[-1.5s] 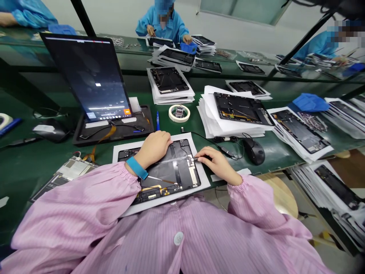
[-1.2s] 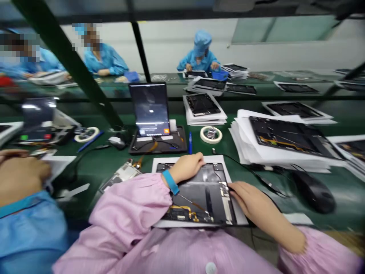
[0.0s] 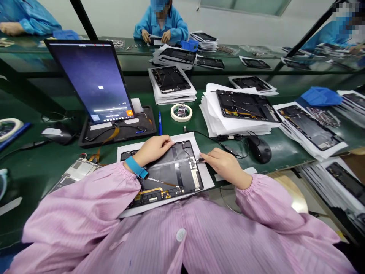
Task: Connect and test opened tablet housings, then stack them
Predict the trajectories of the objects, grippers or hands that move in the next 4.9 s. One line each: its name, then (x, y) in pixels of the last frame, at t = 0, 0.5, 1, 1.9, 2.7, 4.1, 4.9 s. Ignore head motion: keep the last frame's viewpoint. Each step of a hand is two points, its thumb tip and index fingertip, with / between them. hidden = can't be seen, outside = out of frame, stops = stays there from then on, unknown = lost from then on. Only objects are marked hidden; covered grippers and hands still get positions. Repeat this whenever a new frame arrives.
left hand: (173, 143)/(171, 146) (174, 142)/(171, 145) (92, 100)/(96, 94) (89, 114)/(86, 105) (108, 113)/(103, 98) (173, 142)/(169, 145) (172, 141)/(168, 145)
right hand: (206, 159)/(199, 157) (201, 162)/(198, 157) (201, 159)/(197, 155) (201, 159)/(199, 155) (201, 159)/(198, 154) (202, 163)/(195, 159) (199, 132)/(194, 129)

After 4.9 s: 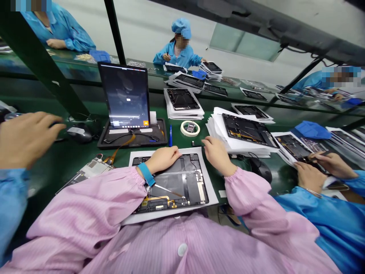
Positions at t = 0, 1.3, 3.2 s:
black test cable with plug: hidden (202, 175) (209, 185)
right hand: (206, 148)/(201, 145) (202, 177)/(200, 167) (262, 164)/(267, 157)

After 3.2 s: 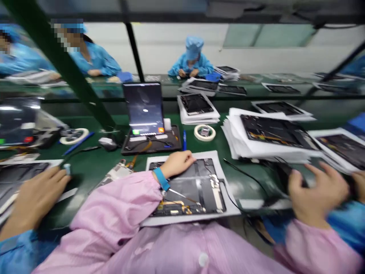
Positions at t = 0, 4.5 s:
right hand: (297, 173)/(303, 164) (341, 185)/(331, 177)

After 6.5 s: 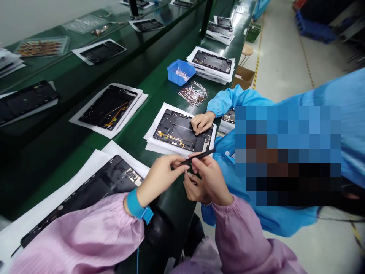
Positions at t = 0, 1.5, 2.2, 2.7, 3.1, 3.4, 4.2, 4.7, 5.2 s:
black tweezers: (197, 157) (208, 158) (203, 126) (201, 126) (201, 121) (200, 130) (208, 123) (205, 134) (202, 145)
opened tablet housing on white paper: (182, 131) (182, 131) (176, 136) (175, 136) (174, 139) (167, 149) (129, 175) (152, 175) (173, 149)
thin copper flex cable: hidden hidden (175, 132) (175, 132) (168, 132) (158, 139) (120, 156) (141, 158) (165, 144)
left hand: (189, 167)/(189, 161) (171, 156)/(171, 155) (165, 150)/(165, 153) (162, 152)/(165, 152) (161, 150)/(169, 149) (158, 152)/(157, 149) (118, 178)/(112, 169) (138, 177)/(134, 170) (177, 168)/(172, 158)
right hand: (193, 158)/(190, 154) (202, 160)/(199, 161) (200, 131)/(200, 131) (195, 129)/(198, 129) (192, 129)/(195, 130) (193, 133)/(191, 139) (200, 123)/(202, 124) unknown

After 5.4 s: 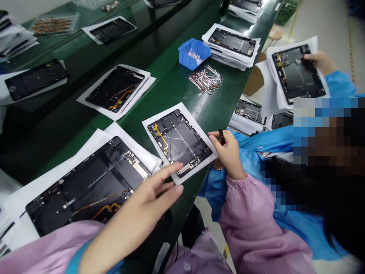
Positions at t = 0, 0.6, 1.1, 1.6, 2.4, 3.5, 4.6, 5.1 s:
black tweezers: (221, 137) (186, 136) (189, 137) (200, 155) (191, 171) (194, 167) (189, 187) (188, 187)
thin copper flex cable: (173, 138) (177, 139) (180, 135) (181, 143) (164, 165) (163, 163) (166, 184) (165, 185)
left hand: (182, 179)/(175, 161) (170, 140)/(174, 137) (167, 161)/(170, 163) (184, 197)/(183, 178) (177, 173)/(175, 178) (174, 166)/(171, 171) (171, 178)/(172, 163) (173, 178)/(172, 163)
right hand: (207, 139)/(206, 137) (185, 139)/(185, 140) (187, 141)/(188, 143) (187, 157)/(191, 159) (182, 177)/(182, 179) (186, 172)/(188, 168) (183, 196)/(186, 187) (182, 195)/(186, 186)

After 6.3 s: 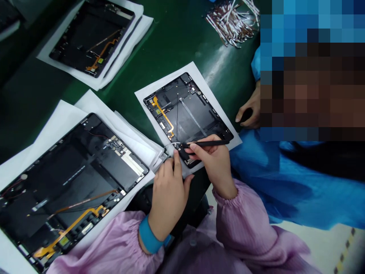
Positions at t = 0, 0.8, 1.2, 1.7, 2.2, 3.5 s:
thin copper flex cable: (167, 148) (177, 128) (177, 127) (179, 127) stops

